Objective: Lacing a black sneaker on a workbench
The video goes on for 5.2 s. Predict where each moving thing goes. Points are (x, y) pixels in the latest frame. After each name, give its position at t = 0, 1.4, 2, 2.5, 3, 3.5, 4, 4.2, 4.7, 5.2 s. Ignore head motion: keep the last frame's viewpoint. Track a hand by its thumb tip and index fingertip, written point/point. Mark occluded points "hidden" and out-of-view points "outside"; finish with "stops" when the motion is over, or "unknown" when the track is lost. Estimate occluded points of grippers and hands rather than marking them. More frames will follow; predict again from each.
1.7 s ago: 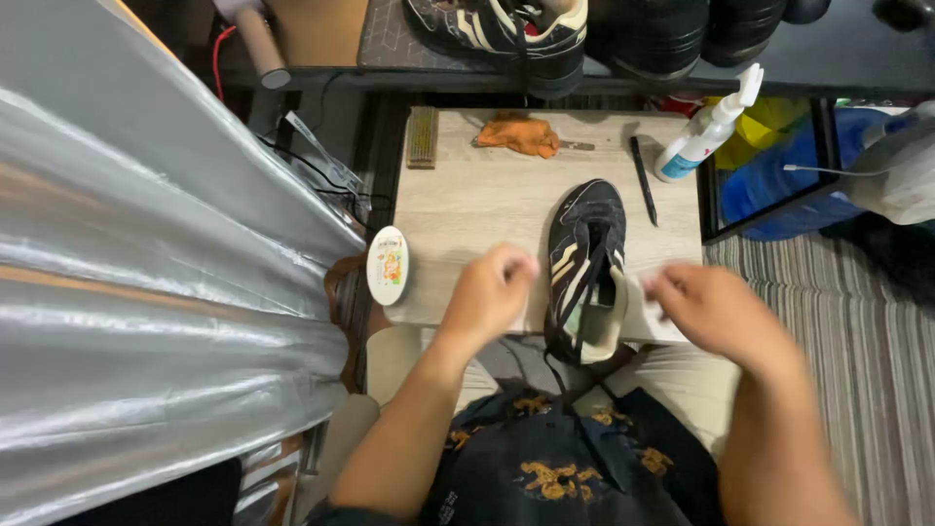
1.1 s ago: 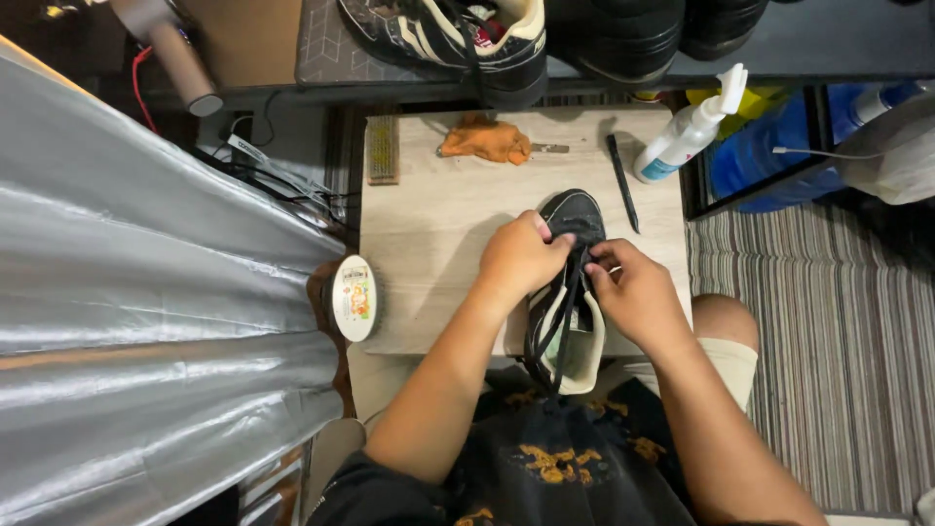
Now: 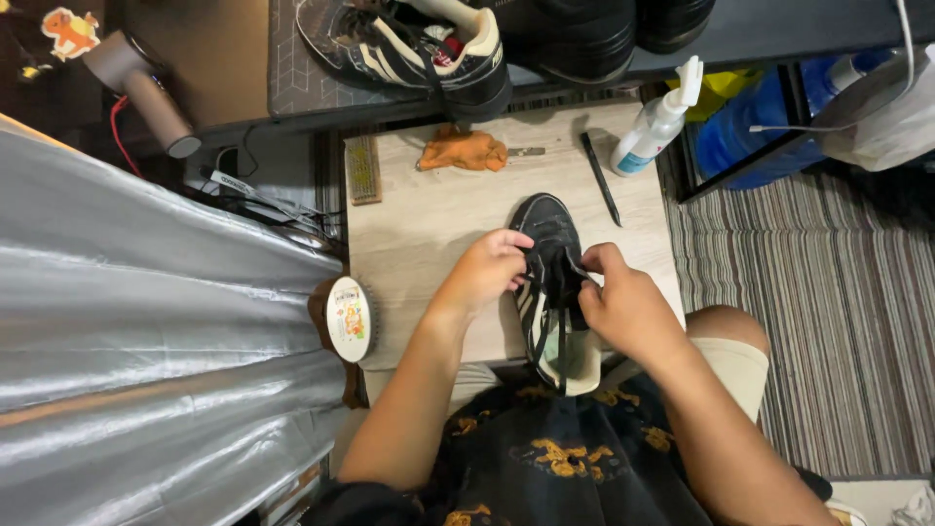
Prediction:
black shoelace: (562, 286) (546, 287) (547, 283) (548, 278) (543, 269) (548, 279) stops
left hand: (523, 267)/(529, 246) (536, 286)/(530, 278) (540, 282)/(534, 276) (515, 253)/(522, 253) (534, 250)/(537, 245) (528, 253)/(532, 251) (530, 250)/(533, 250) (533, 251)/(535, 248) (540, 259)/(540, 245) (541, 256)/(543, 255)
right hand: (587, 287)/(588, 260) (542, 244)/(543, 239) (548, 234)/(548, 232) (558, 258)/(559, 256) (532, 252)/(548, 266) (547, 268)/(543, 268) (547, 270)/(546, 266) (546, 266)/(549, 266) (561, 273)/(553, 268) (558, 276)/(553, 271)

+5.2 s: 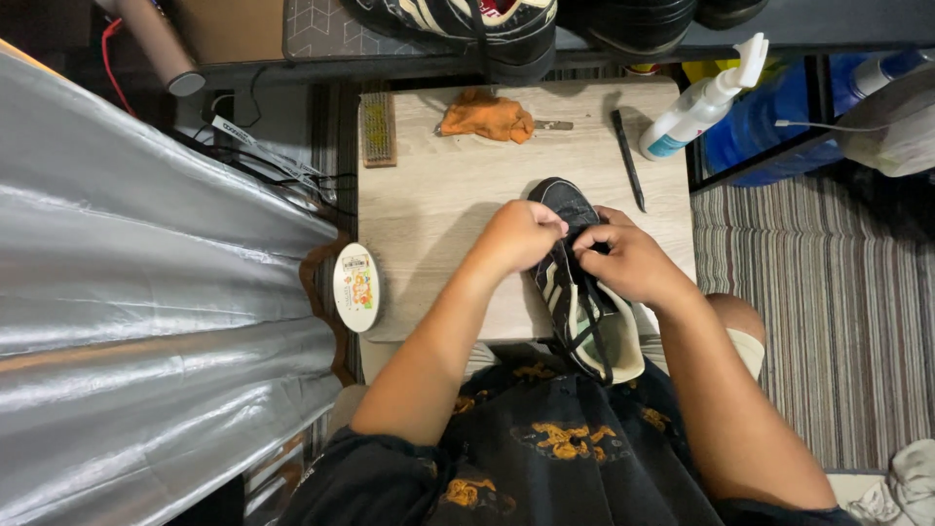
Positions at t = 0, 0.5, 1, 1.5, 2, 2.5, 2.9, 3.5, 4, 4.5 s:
black shoelace: (571, 260) (562, 259) (583, 300) (586, 300) (586, 307) (586, 290) (589, 296) (581, 284) (561, 238) (513, 183)
left hand: (562, 234)/(563, 234) (553, 229)/(549, 223) (585, 264)/(558, 226) (564, 250)/(546, 230) (551, 250)/(537, 238) (558, 252)/(549, 250) (561, 274)/(557, 293) (569, 269)/(550, 260) (545, 221)/(544, 214) (485, 138)/(490, 131)
right hand: (578, 256)/(573, 250) (568, 253)/(561, 249) (575, 264)/(563, 251) (571, 266)/(566, 262) (576, 277)/(572, 266) (606, 341)/(609, 321) (541, 488)/(497, 463) (597, 338)/(613, 320) (590, 333)/(607, 339) (626, 334)/(622, 338)

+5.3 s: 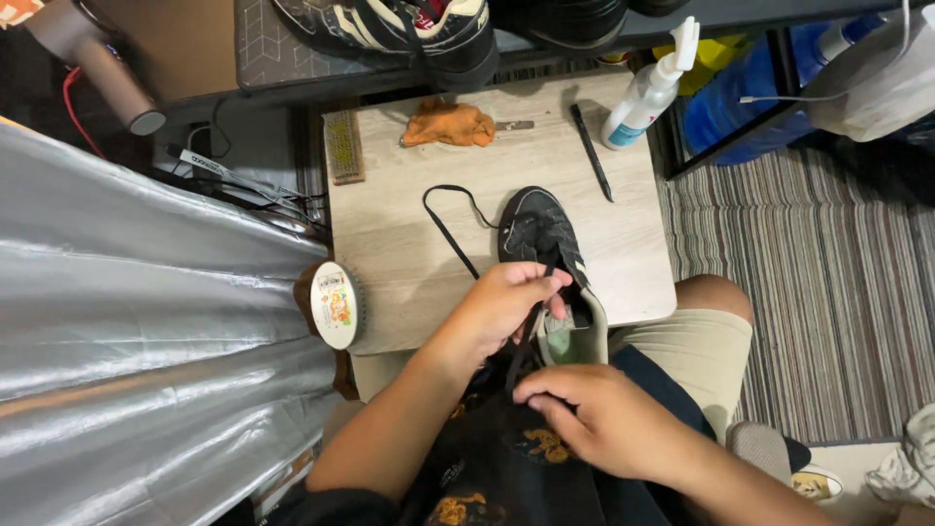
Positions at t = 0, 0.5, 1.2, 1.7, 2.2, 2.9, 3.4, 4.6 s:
black sneaker with cream stripes: (554, 278) (558, 282) (588, 263) (583, 264) (545, 233) (548, 237) stops
black shoelace: (530, 319) (453, 241) (454, 322) (423, 301) (393, 248) (405, 249) (464, 228) (535, 145)
left hand: (559, 280)/(572, 281) (525, 286)/(531, 300) (176, 484)/(197, 453) (25, 523)/outside outside outside/(37, 408) (414, 239)/(393, 194) (435, 226)/(442, 227)
right hand: (545, 394)/(526, 388) (598, 291)/(604, 271) (636, 275)/(648, 275) (585, 255)/(613, 210) (574, 198)/(567, 193) (568, 183)/(549, 166) (556, 129)/(547, 114) (657, 81)/(643, 61)

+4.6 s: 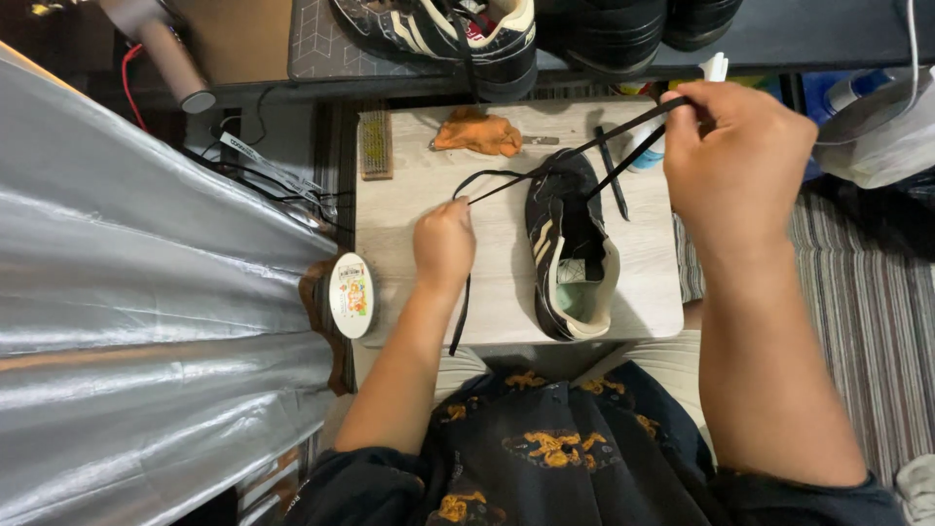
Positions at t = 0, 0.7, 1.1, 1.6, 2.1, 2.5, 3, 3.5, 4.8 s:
black sneaker with cream stripes: (571, 245) (571, 245) (571, 245) (518, 261) (514, 265) stops
black shoelace: (562, 158) (575, 184) (574, 180) (534, 180) (509, 203) (506, 208) (506, 216) (511, 219) (509, 224)
left hand: (455, 229)/(461, 230) (477, 198)/(466, 231) (531, 210)/(533, 228) (484, 179)/(486, 177) (485, 225)/(480, 218) (489, 237)/(485, 224) (499, 237)/(500, 231) (502, 233)/(502, 228) (499, 236)/(497, 222)
right hand: (686, 105)/(675, 86) (707, 165)/(690, 176) (629, 213)/(641, 200) (525, 247)/(547, 236) (535, 240)/(531, 238) (511, 238)/(512, 235) (518, 235)/(514, 230) stops

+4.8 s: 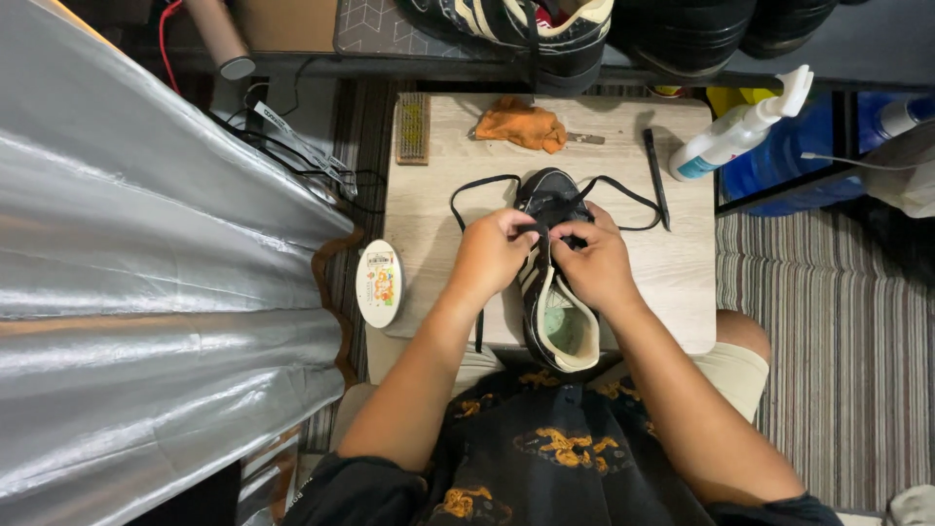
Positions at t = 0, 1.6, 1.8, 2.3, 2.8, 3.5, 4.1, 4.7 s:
black shoelace: (546, 224) (640, 268) (642, 274) (645, 288) (648, 298) (565, 243) (567, 241) (601, 250)
left hand: (536, 235)/(534, 220) (549, 255)/(523, 235) (547, 257)/(521, 236) (549, 258)/(524, 237) (554, 259)/(536, 249) (550, 257)/(539, 258) (541, 252)/(535, 258) (530, 247)/(524, 255)
right hand: (556, 242)/(553, 232) (882, 336)/(888, 319) unknown

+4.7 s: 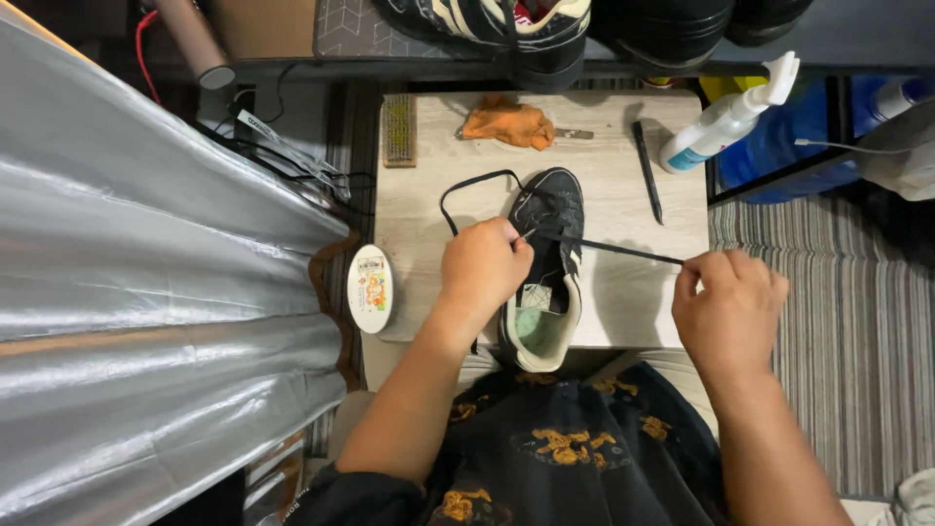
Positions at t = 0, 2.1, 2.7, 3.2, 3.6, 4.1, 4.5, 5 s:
black shoelace: (592, 244) (607, 243) (596, 250) (608, 239) (635, 233) (640, 223) (632, 233) (618, 284)
left hand: (519, 244)/(514, 252) (578, 225)/(585, 220) (591, 242)/(590, 240) (580, 237)/(566, 259) (563, 223)/(554, 237) (534, 200)/(528, 205) (528, 195)/(520, 210) (524, 189)/(510, 229)
right hand: (698, 269)/(696, 276) (828, 303)/(854, 289) (596, 257)/(597, 243) (658, 246)/(658, 243) (797, 258)/(792, 256) (847, 298)/(852, 294) (810, 327)/(806, 332) (686, 363)/(688, 362)

